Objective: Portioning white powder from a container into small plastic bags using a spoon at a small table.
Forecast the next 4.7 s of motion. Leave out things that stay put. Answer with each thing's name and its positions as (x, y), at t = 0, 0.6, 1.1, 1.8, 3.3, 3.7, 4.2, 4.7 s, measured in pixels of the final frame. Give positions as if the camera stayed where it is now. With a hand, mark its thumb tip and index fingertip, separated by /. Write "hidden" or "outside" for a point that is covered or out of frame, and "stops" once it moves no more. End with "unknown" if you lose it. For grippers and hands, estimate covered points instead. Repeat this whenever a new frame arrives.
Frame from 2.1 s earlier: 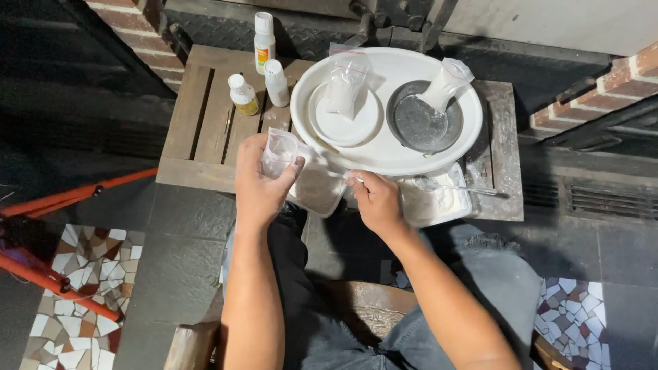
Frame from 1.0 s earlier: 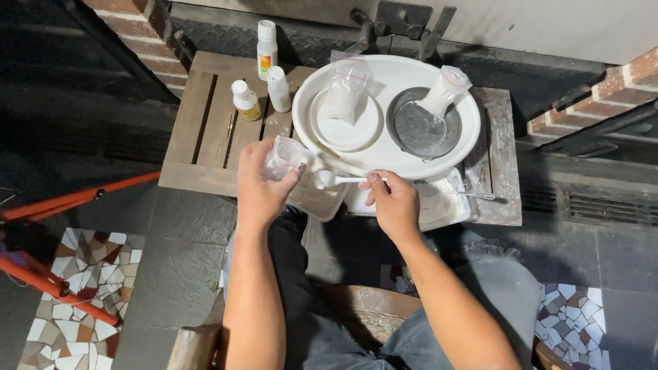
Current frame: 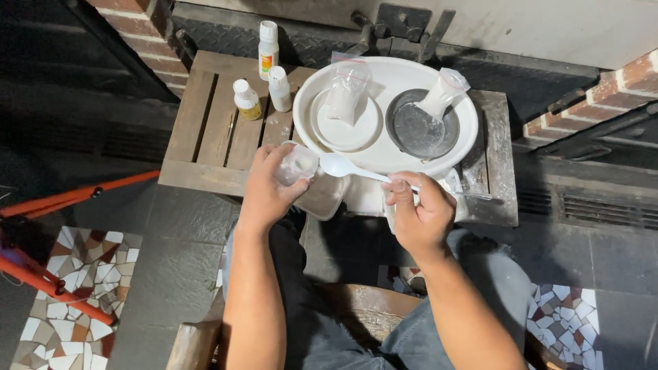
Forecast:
small clear zip bag: (297, 166) (277, 154) (285, 157) (299, 168) (292, 157) (310, 174) (286, 153) (280, 150)
white plastic spoon: (363, 173) (343, 181) (344, 182) (362, 167) (361, 180) (364, 175) (359, 183) (350, 187)
left hand: (307, 182)/(294, 149) (297, 157)/(274, 131) (304, 161)/(277, 137) (311, 183)/(294, 152) (309, 167)/(285, 143) (323, 189)/(312, 157) (300, 157)/(276, 132) (298, 151)/(275, 134)
right hand: (397, 178)/(390, 180) (353, 179)/(353, 178) (354, 177)/(354, 175) (399, 162)/(390, 164) (390, 177)/(382, 179) (396, 179)/(387, 182) (381, 186)/(375, 186) (362, 185)/(361, 183)

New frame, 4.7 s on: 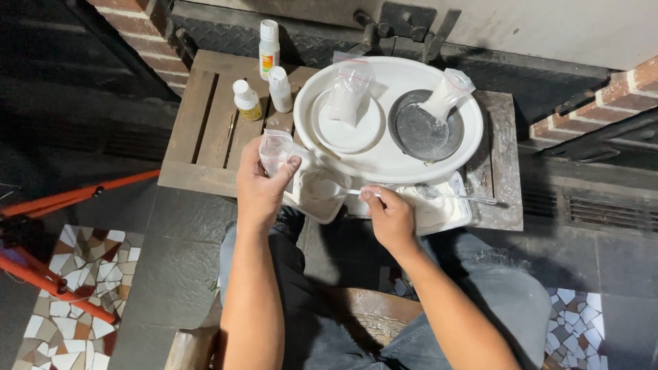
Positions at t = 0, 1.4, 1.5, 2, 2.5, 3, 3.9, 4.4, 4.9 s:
small clear zip bag: (278, 154) (310, 182) (304, 175) (286, 158) (281, 154) (282, 156) stops
white plastic spoon: (350, 191) (347, 190) (366, 181) (348, 191) (329, 192) (344, 188) (343, 198) (348, 194) (349, 193)
left hand: (296, 156)/(273, 137) (324, 199)/(315, 165) (316, 190)/(303, 160) (307, 167)/(282, 145) (301, 160)/(276, 145) (302, 163)/(277, 147) stops
right hand: (362, 189)/(362, 187) (369, 198)/(362, 196) (398, 188)/(388, 188) (361, 192)/(360, 189) (334, 204)/(330, 200) (348, 202)/(346, 198) (344, 211)/(345, 210) (356, 204)/(353, 202) (361, 198)/(359, 197)

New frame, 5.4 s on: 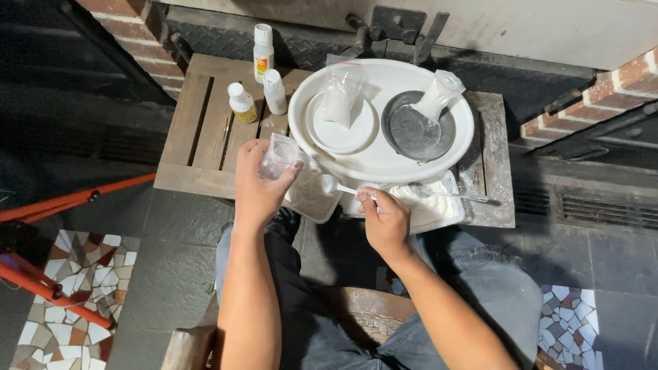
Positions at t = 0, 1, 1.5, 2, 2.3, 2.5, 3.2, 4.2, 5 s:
small clear zip bag: (281, 157) (280, 158) (292, 169) (242, 149) (249, 149) (249, 150) (253, 152) (254, 153) (263, 156)
white plastic spoon: (347, 190) (361, 179) (335, 169) (341, 188) (338, 192) (335, 194) stops
left hand: (301, 164)/(276, 148) (300, 167)/(277, 148) (308, 182)/(293, 154) (259, 147)/(243, 135) (262, 144)/(248, 130) (262, 143)/(247, 129) (271, 147)/(255, 135) (272, 151)/(257, 137) (276, 148)/(261, 132)
right hand: (359, 194)/(358, 192) (393, 179)/(384, 179) (346, 170)/(342, 173) (350, 191)/(347, 188) (340, 198)/(344, 186) (346, 202)/(355, 190) (279, 226)/(284, 226) (267, 227)/(272, 223) (261, 215)/(267, 221)

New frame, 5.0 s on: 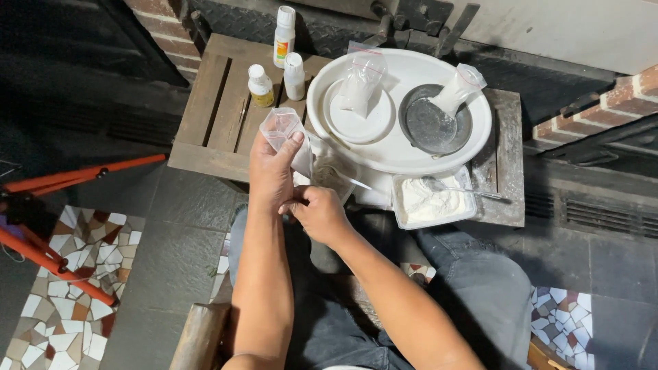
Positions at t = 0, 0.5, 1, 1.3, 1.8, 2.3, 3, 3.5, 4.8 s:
white plastic spoon: (353, 180) (353, 180) (353, 180) (353, 180) (351, 180) (354, 180) (353, 177) (366, 171) (355, 180)
left hand: (300, 130)/(286, 114) (306, 131)/(293, 117) (296, 128)/(287, 118) (295, 127)/(286, 117) (302, 131)/(288, 121) (308, 133)/(292, 121) (313, 134)/(294, 116) (314, 137)/(291, 115) (322, 146)/(301, 121)
right hand: (280, 198)/(284, 205) (281, 198)/(287, 207) (294, 214)/(297, 225) (338, 219)/(343, 228) (350, 181)/(350, 174) (363, 181)/(359, 181) (364, 179)/(360, 179) (388, 169)/(377, 171) (361, 185)/(355, 182)

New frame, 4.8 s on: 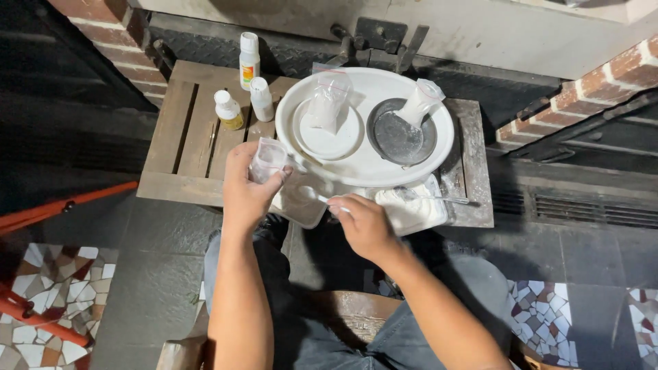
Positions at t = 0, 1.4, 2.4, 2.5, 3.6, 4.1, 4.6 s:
small clear zip bag: (267, 161) (253, 157) (234, 150) (235, 149) (252, 153) (252, 158) (285, 183)
white plastic spoon: (325, 200) (313, 205) (287, 192) (282, 196) (305, 202) (319, 193) (331, 202)
left hand: (290, 170)/(267, 146) (272, 163)/(253, 142) (255, 148)/(229, 138) (256, 148)/(230, 138) (275, 156)/(251, 141) (275, 164)/(252, 148) (305, 186)/(280, 167)
right hand: (332, 204)/(326, 202) (345, 291)/(346, 272) (293, 186)/(293, 199) (294, 200)/(299, 210) (310, 209)/(305, 206) (327, 209)/(322, 202) (341, 209)/(334, 202)

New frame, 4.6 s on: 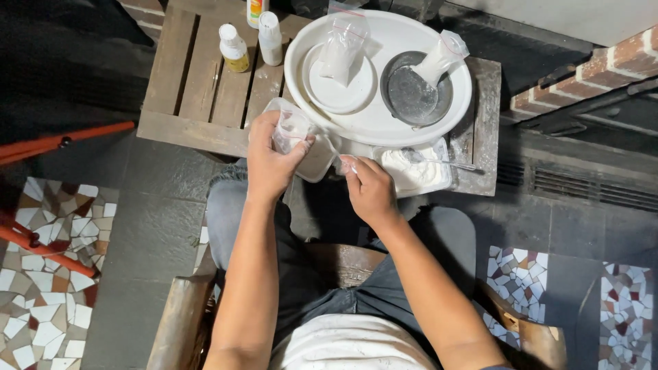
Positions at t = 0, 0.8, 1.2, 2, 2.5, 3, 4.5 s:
small clear zip bag: (292, 133) (280, 135) (282, 129) (288, 133) (298, 143) (275, 126) (280, 126)
white plastic spoon: (338, 156) (339, 151) (341, 150) (362, 146) (331, 145) (345, 149) (331, 164)
left hand: (313, 137)/(288, 115) (303, 142)/(279, 125) (304, 136)/(278, 115) (306, 141)/(284, 115) (315, 155)/(301, 125) (294, 132)/(268, 112) (303, 129)/(276, 109)
right hand: (347, 164)/(341, 157) (345, 159)/(340, 153) (349, 157)/(344, 154) (391, 156)/(381, 149) (339, 156)/(332, 147) (362, 160)/(353, 154) (340, 168)/(333, 163)

